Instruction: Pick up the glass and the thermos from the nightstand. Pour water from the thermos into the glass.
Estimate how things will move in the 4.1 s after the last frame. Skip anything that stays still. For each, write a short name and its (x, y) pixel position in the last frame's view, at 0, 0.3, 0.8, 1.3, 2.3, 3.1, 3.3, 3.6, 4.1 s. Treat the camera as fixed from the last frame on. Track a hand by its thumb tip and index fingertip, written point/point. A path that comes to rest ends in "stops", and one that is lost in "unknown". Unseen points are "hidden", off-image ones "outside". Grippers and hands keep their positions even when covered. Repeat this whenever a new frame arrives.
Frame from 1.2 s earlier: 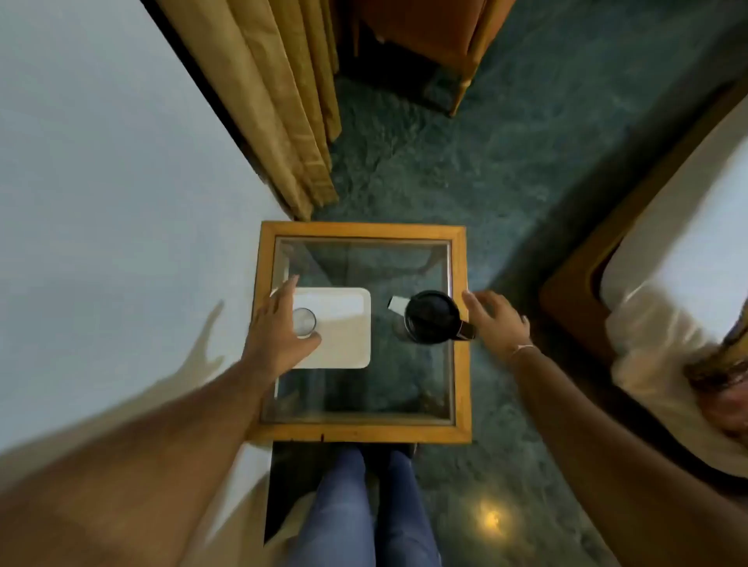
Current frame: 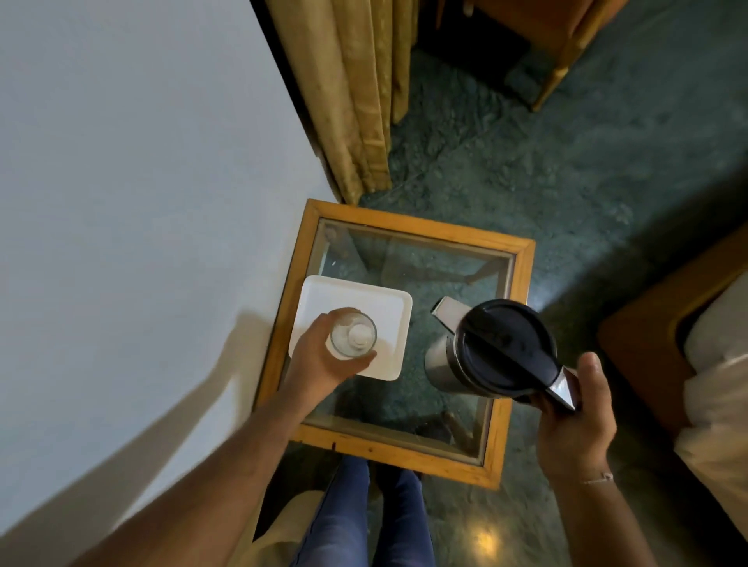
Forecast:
steel thermos with black lid: (491, 353) (701, 381) hidden hidden hidden hidden hidden hidden hidden
left hand: (375, 353)/(354, 312) (386, 355)/(350, 260) unknown
right hand: (571, 349)/(524, 390) outside unknown

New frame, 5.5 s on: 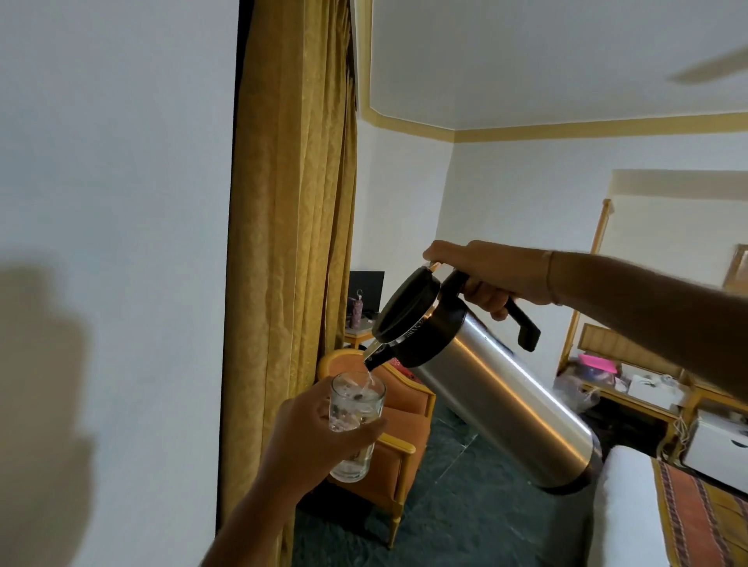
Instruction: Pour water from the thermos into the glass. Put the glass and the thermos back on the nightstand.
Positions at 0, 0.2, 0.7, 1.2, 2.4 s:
clear drinking glass: (354, 427) (354, 431) (310, 560) outside outside
steel thermos with black lid: (485, 383) (466, 405) outside outside outside
left hand: (389, 425)/(363, 396) (387, 432)/(362, 404) outside/(317, 528) outside outside
right hand: (425, 257)/(474, 281) (445, 274)/(490, 316) (465, 531)/(463, 531) outside outside

